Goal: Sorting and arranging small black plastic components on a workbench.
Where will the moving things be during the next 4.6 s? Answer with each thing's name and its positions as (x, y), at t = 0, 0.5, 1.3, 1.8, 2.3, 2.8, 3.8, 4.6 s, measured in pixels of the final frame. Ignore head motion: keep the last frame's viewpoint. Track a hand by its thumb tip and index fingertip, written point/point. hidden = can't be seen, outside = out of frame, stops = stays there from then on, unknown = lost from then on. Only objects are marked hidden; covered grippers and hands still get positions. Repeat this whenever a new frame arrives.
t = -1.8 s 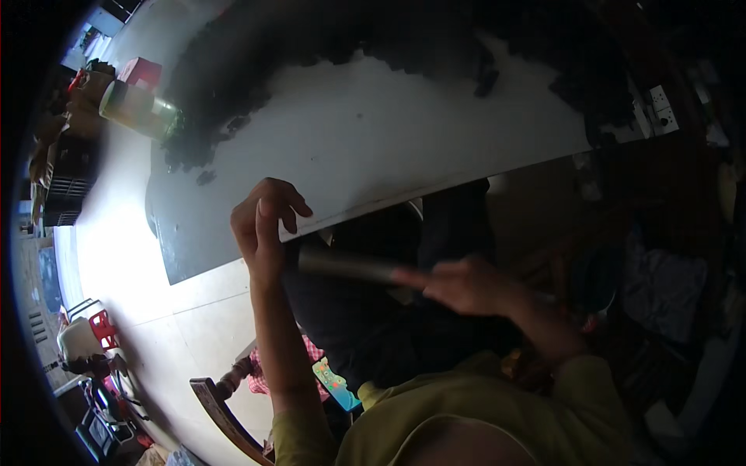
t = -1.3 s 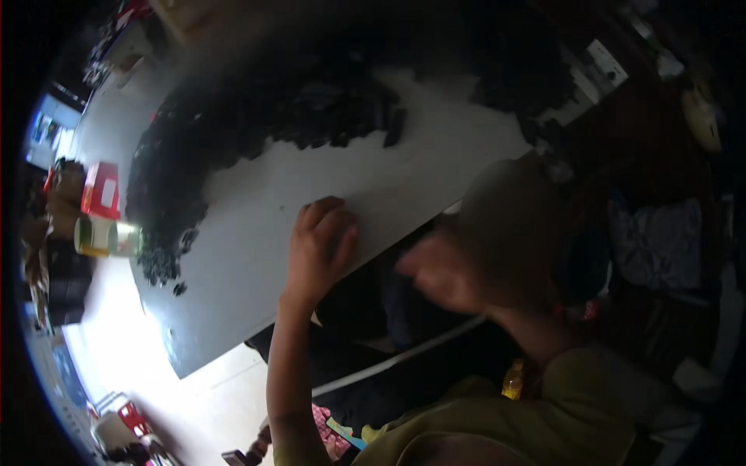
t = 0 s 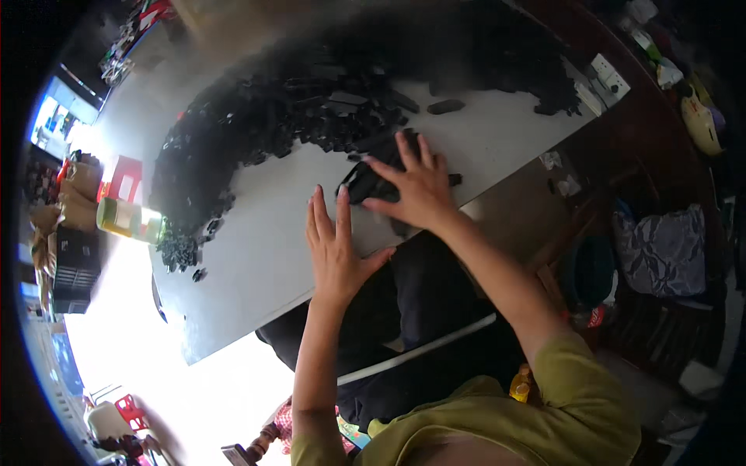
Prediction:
bunch of long black plastic parts: (379, 175) (249, 223) stops
long black plastic shell: hidden hidden (290, 238) (314, 244) (319, 248) (319, 248) (315, 244) (317, 253)
long black plastic shell: hidden hidden (290, 216) (290, 216) (296, 209) (328, 210) (331, 249) (329, 254)
left hand: (383, 249)/(344, 189) (290, 275)/(229, 237) (286, 255)/(278, 244) (314, 252)/(314, 248) (279, 276)/(260, 267) (291, 279)/(275, 267) (323, 264)/(305, 248) (277, 274)/(267, 271)
right hand: (370, 203)/(369, 157) (245, 233)/(233, 213) (302, 157)/(298, 149) (324, 234)/(325, 229) (311, 206)/(304, 197) (358, 215)/(347, 209) (357, 257)/(339, 235) (348, 250)/(314, 236)

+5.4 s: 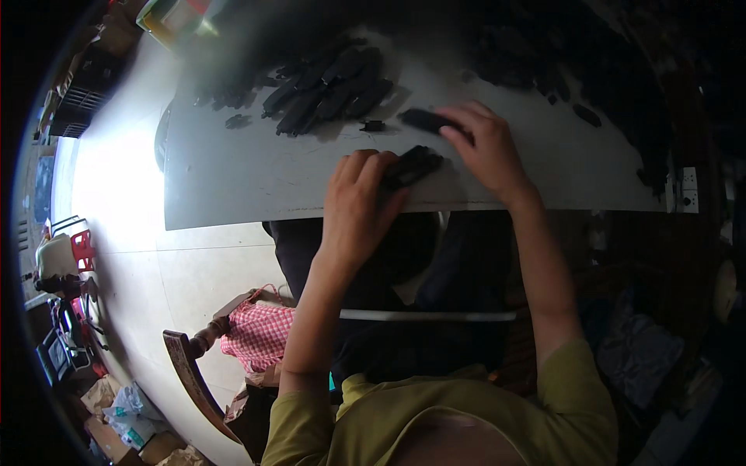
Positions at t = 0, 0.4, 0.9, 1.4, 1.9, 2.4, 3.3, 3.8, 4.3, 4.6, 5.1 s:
row of black plastic shells: hidden hidden hidden hidden hidden (399, 165) (402, 164) (403, 144) (409, 154) (401, 158) (397, 146)
long black plastic shell: (403, 164) (389, 149) (387, 143) (382, 143) (388, 146) hidden hidden hidden hidden hidden hidden
long black plastic shell: (417, 172) (403, 156) (404, 148) (398, 146) (399, 157) hidden hidden hidden hidden hidden hidden
long black plastic shell: (431, 122) (454, 127) (420, 179) (423, 171) (410, 173) (406, 176) (405, 179) hidden hidden hidden hidden
small black plastic clip: (373, 126) (373, 126) (373, 126) (373, 126) (373, 126) (404, 111) (441, 102) (460, 98) stops
long black plastic shell: hidden hidden (368, 99) (368, 99) (368, 99) (368, 99) (390, 114) (429, 159) hidden hidden hidden
left hand: (402, 195)/(395, 160) (388, 176)/(377, 149) (392, 171)/(376, 138) (385, 168)/(371, 135) (400, 182)/(378, 138) (398, 186)/(381, 143) (378, 144)/(360, 113) (405, 167)/(374, 115) (415, 175)/(403, 116) (405, 184)/(396, 125) (408, 160)/(367, 104)
right hand: (443, 130)/(440, 109) (456, 129)/(464, 114) (456, 157)/(453, 148) (449, 169)/(436, 154) (419, 156)/(425, 151) (411, 117)/(412, 111) (401, 109)/(393, 94) (427, 180)/(442, 139) (415, 80)/(397, 66) (396, 76)/(394, 71) (430, 142)/(445, 163)

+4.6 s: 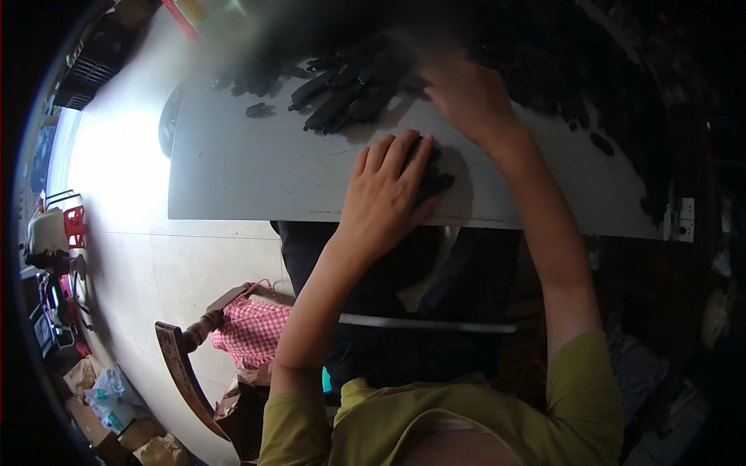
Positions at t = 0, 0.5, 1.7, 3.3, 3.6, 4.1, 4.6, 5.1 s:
row of black plastic shells: (431, 170) (428, 157) (439, 181) (437, 180) (436, 179) (430, 165) (428, 157) (428, 155)
long black plastic shell: hidden hidden hidden hidden (351, 114) (407, 100) (401, 111) (401, 111)
long black plastic shell: hidden hidden hidden hidden hidden hidden (377, 68) (392, 75)
left hand: (427, 195)/(428, 135) (433, 171)/(402, 110) (436, 214)/(450, 156) (444, 214)/(447, 156) stops
right hand: (429, 85)/(427, 79) (456, 155)/(467, 178) (444, 96)/(435, 81) (356, 114)/(342, 98) (362, 111)/(345, 97) (429, 99)/(417, 83) (386, 61)/(387, 47) (413, 72)/(418, 61)

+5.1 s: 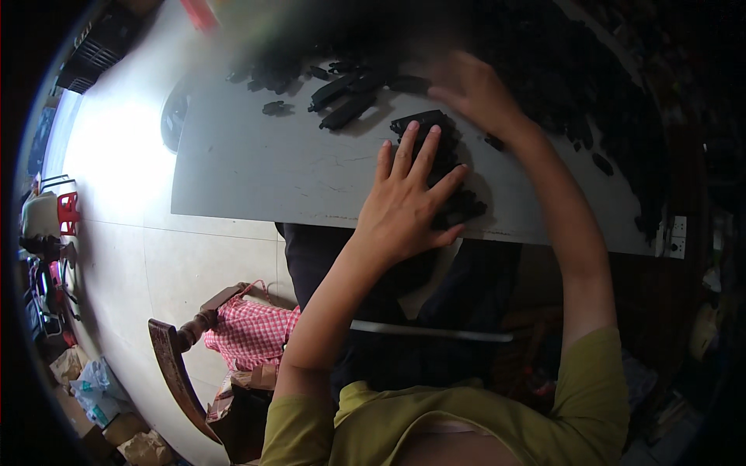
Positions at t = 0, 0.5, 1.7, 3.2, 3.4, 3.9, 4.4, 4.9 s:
row of black plastic shells: (445, 168) (445, 168) (449, 172) (436, 145) (432, 145) (435, 145) (419, 119) (417, 126)
long black plastic shell: hidden hidden hidden (387, 58) (387, 58) (389, 54) (506, 180) (463, 202)
long black plastic shell: (347, 112) (347, 112) (334, 91) stops
left hand: (453, 222)/(465, 168) (452, 221)/(463, 168) (455, 222)/(463, 167) (459, 222)/(463, 169) (457, 221)/(461, 168) (457, 222)/(465, 168) (443, 194)/(447, 139) (449, 220)/(452, 157)
right hand: (433, 84)/(439, 73) (440, 77)/(418, 59) (359, 91)/(347, 69) (423, 72)/(425, 64) (417, 79)/(422, 71) (405, 42)/(408, 47) (515, 188)/(516, 184) (505, 198)/(505, 177)

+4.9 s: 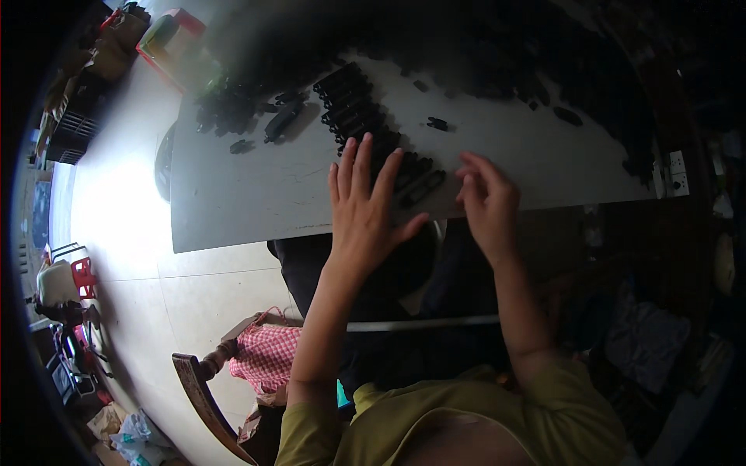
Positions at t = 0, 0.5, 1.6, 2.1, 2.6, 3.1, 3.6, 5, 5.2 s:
row of black plastic shells: (368, 130) (367, 130) (365, 128) (366, 136) (366, 136) (366, 136) (369, 132) (375, 156) (372, 161)
long black plastic shell: (284, 120) (284, 120) (284, 120) (291, 134) (418, 213) (418, 227) hidden hidden hidden
left hand: (415, 210)/(397, 150) (412, 202)/(407, 183) (408, 206)/(399, 183) (277, 159)/(270, 153) (356, 224)/(356, 220) (407, 229)/(405, 221) (428, 213)/(421, 179) (352, 195)/(350, 134) (347, 207)/(361, 145)
right hand: (464, 175)/(460, 155) (442, 174)/(439, 161) (435, 189)/(435, 189) (406, 183)/(406, 171) (432, 228)/(431, 199) (410, 234)/(427, 219) (462, 141)/(459, 135) (407, 180)/(392, 126) (398, 186)/(400, 132)

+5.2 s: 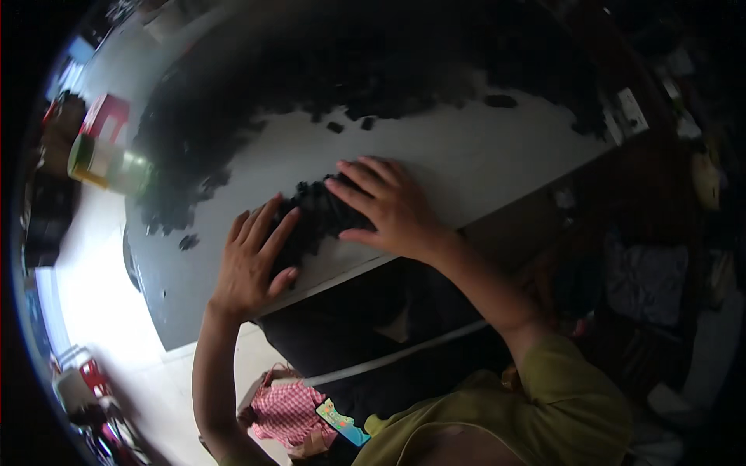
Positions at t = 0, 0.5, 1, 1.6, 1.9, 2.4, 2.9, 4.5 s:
row of black plastic shells: (315, 214) (328, 202) (318, 211) stops
long black plastic shell: (500, 101) (504, 98) (484, 130) (409, 164) (407, 165) (406, 174) stops
long black plastic shell: hidden hidden hidden hidden hidden (576, 128) (521, 127) (462, 163)
left hand: (301, 272)/(296, 208) (332, 287)/(320, 216) (401, 274)/(405, 219) (399, 250)/(406, 200) (404, 248)/(410, 199) (383, 245)/(399, 196) (384, 248)/(396, 198) (400, 243)/(406, 197)
right hand: (345, 233)/(330, 182) (507, 96)/(504, 87) (515, 131)/(512, 114) (412, 177)/(414, 157) (417, 163)/(409, 145) (579, 139)/(587, 109) (525, 137)/(528, 111) (475, 159)/(475, 154)

